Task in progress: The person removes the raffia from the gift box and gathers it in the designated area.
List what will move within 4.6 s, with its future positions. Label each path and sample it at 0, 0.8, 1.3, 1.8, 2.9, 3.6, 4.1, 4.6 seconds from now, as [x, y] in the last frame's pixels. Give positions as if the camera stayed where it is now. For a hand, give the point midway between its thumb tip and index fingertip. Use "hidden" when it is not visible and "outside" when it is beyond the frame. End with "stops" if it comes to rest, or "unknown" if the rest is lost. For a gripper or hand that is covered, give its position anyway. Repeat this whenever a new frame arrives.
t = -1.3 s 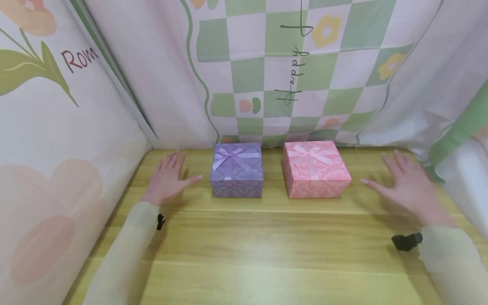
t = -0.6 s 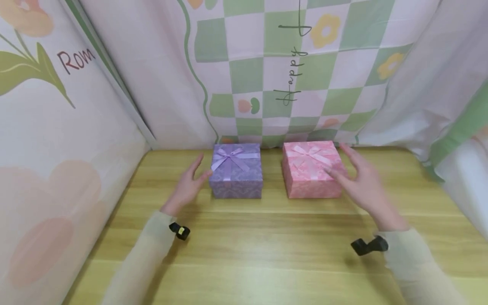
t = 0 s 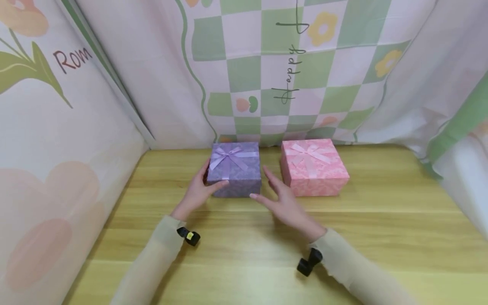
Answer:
purple gift box lid with ribbon: [234, 161] [234, 161] [234, 161] [234, 159] [234, 153] [233, 151] [232, 149] [232, 147]
left hand: [229, 168] [229, 169] [229, 168] [229, 166] [228, 160] [221, 153] stops
right hand: [270, 179] [263, 169] [262, 168] [263, 167] [264, 161] [266, 157] [267, 157] [270, 154]

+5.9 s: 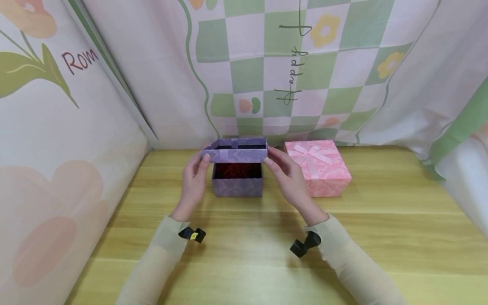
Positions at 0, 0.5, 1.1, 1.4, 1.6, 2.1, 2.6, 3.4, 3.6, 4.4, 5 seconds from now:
purple gift box lid with ribbon: [235, 151] [242, 152] [217, 152] [195, 150] [187, 150] [176, 162] [181, 179] stops
left hand: [219, 152] [222, 155] [195, 155] [175, 156] [166, 158] [154, 169] [164, 184] [166, 174] [168, 170] [197, 153] [232, 145]
right hand: [277, 154] [278, 157] [251, 160] [230, 159] [222, 161] [205, 176] [208, 193] [214, 182] [228, 167] [260, 160] unknown

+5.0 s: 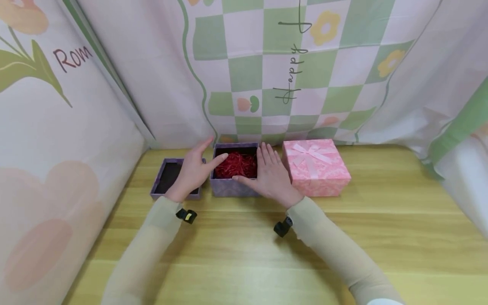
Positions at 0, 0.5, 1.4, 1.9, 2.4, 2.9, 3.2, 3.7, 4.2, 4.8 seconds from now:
bunch of red raffia: [236, 165] [236, 165] [236, 165] [242, 166] [244, 166] [245, 168] [245, 169] [244, 166] [241, 156] [235, 143]
left hand: [231, 144] [245, 144] [254, 154] [254, 165] [257, 171] [252, 171] [252, 172] [252, 165] [251, 150] [243, 132]

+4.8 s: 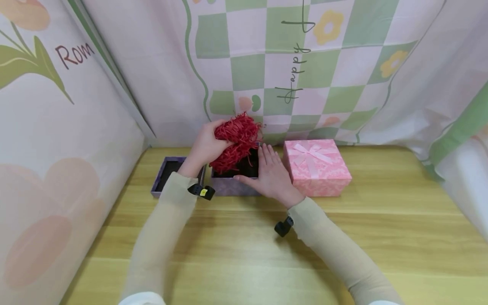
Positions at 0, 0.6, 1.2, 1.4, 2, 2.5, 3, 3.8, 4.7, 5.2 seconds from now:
bunch of red raffia: [237, 142] [240, 157] [231, 213] [231, 220] [231, 226] [229, 221] stops
left hand: [245, 132] [249, 152] [245, 208] [245, 215] [247, 222] [245, 212] [242, 166] [259, 153] [251, 169] [252, 164]

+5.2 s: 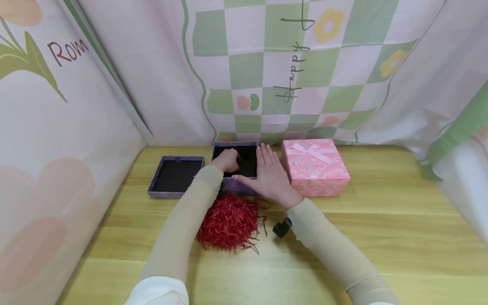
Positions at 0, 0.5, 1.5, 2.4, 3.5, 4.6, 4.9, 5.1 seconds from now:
left hand: [250, 164] [249, 169] [240, 156] [228, 187] [307, 166] [306, 162] stops

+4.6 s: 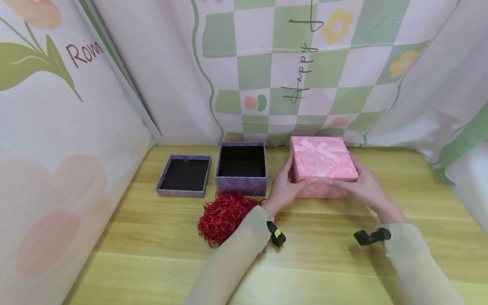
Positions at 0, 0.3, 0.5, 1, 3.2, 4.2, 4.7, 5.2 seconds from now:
pink gift box lid with ribbon: [323, 158] [325, 157] [325, 157] [336, 150] [385, 156] [390, 181] [382, 187] [383, 187]
left hand: [313, 163] [313, 162] [314, 162] [323, 157] [368, 160] [385, 196] [385, 202] [387, 181]
right hand: [348, 163] [349, 162] [350, 162] [366, 149] unknown

